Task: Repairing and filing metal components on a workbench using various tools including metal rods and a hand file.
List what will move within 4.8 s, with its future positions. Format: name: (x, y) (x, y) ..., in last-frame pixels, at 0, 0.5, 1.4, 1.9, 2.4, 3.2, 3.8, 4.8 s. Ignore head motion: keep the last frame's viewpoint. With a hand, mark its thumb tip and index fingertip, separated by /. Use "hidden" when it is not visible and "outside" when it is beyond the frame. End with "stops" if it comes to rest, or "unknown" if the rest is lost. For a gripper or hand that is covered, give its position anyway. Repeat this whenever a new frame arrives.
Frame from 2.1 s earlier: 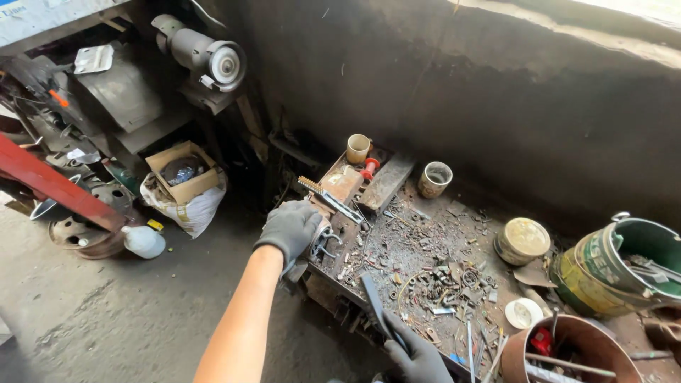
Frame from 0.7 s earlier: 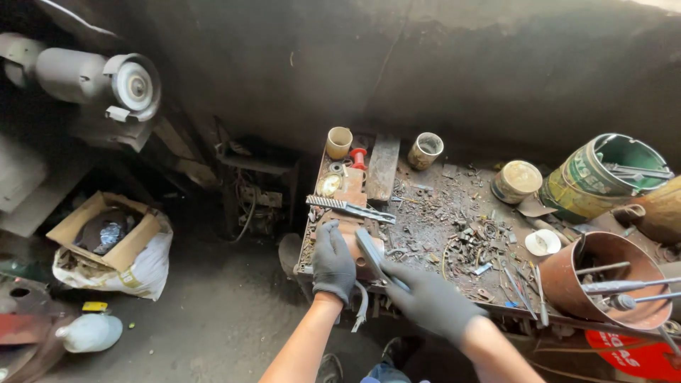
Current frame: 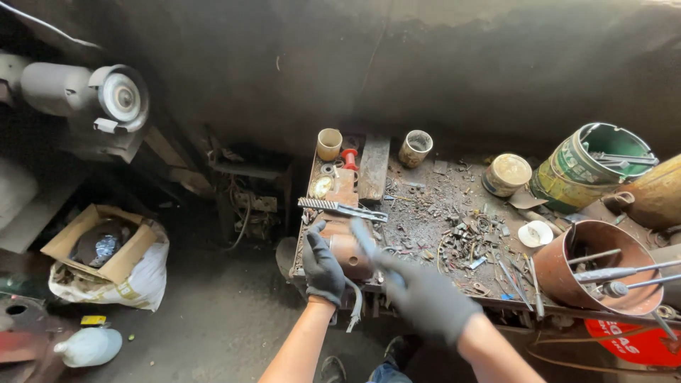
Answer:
gray-handled wire brush: (370, 252) (374, 250) (432, 280) (378, 258) (397, 294) (396, 260) (383, 250) (415, 241)
left hand: (309, 237)/(323, 225) (311, 234)/(324, 224) (340, 242)/(330, 227) (344, 237)/(343, 236) (346, 228)/(350, 243) (344, 230)/(347, 245) (348, 230)/(349, 241) (348, 226)/(338, 229)
right hand: (384, 281)/(371, 262) (388, 270)/(377, 250) (435, 314)/(432, 283) (384, 294)/(379, 267) (396, 333)/(400, 303) (393, 295)/(396, 267) (385, 279)/(384, 255) (412, 271)/(415, 242)

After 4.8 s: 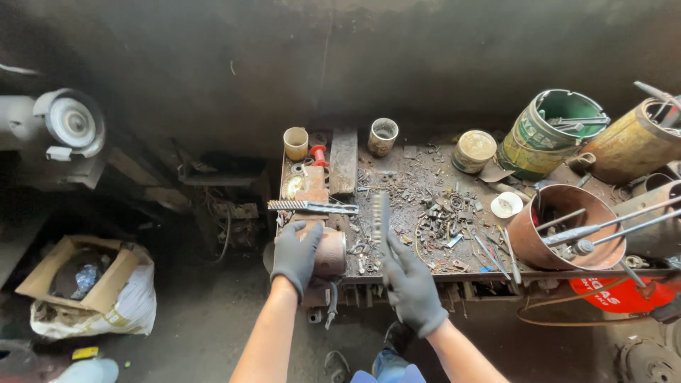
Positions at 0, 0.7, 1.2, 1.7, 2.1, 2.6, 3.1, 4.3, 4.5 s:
rusty cylindrical metal housing: (322, 251) (332, 252) (326, 252) (325, 252) (329, 263) (326, 257) stops
gray-handled wire brush: (383, 229) (405, 243) (409, 242) (384, 255) (378, 265) (369, 272) (385, 224) (367, 224) (388, 233)
left hand: (317, 222)/(310, 226) (316, 242)/(310, 216) (322, 262)/(311, 237) (326, 230)/(322, 227) (328, 258)/(314, 231) (325, 256)/(315, 231) (321, 246)/(314, 228) stops
right hand: (382, 258)/(384, 229) (408, 270)/(411, 244) (409, 274)/(415, 247) (387, 289)/(387, 261) (385, 301)/(385, 271) (372, 305)/(371, 271) (378, 259)/(385, 232) (355, 251)/(363, 234) (379, 262)/(388, 233)

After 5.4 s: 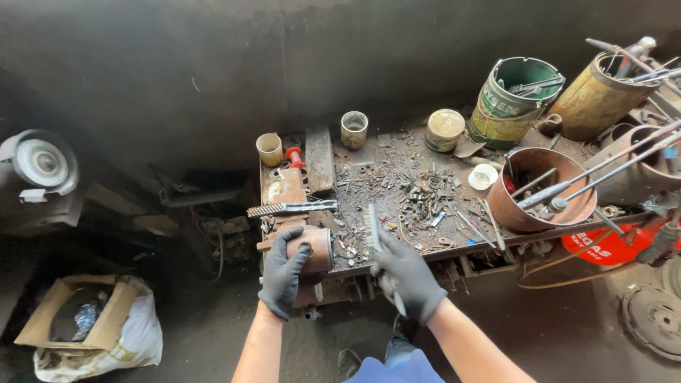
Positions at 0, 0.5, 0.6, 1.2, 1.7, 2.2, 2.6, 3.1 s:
gray-handled wire brush: (380, 247) (487, 270) (491, 255) (537, 189) (519, 191) stops
left hand: (306, 245)/(302, 232) (305, 244)/(298, 228) (305, 244)/(298, 228) (294, 234)/(287, 228) (289, 236)/(283, 230) (290, 235)/(288, 227) (294, 229)/(291, 221) (297, 230)/(294, 221)
right hand: (374, 253)/(373, 226) (484, 285)/(491, 256) (492, 277)/(494, 247) (529, 208)/(534, 198) (523, 215)/(521, 185) (452, 246)/(444, 237) (341, 245)/(335, 232) (339, 241)/(334, 235)

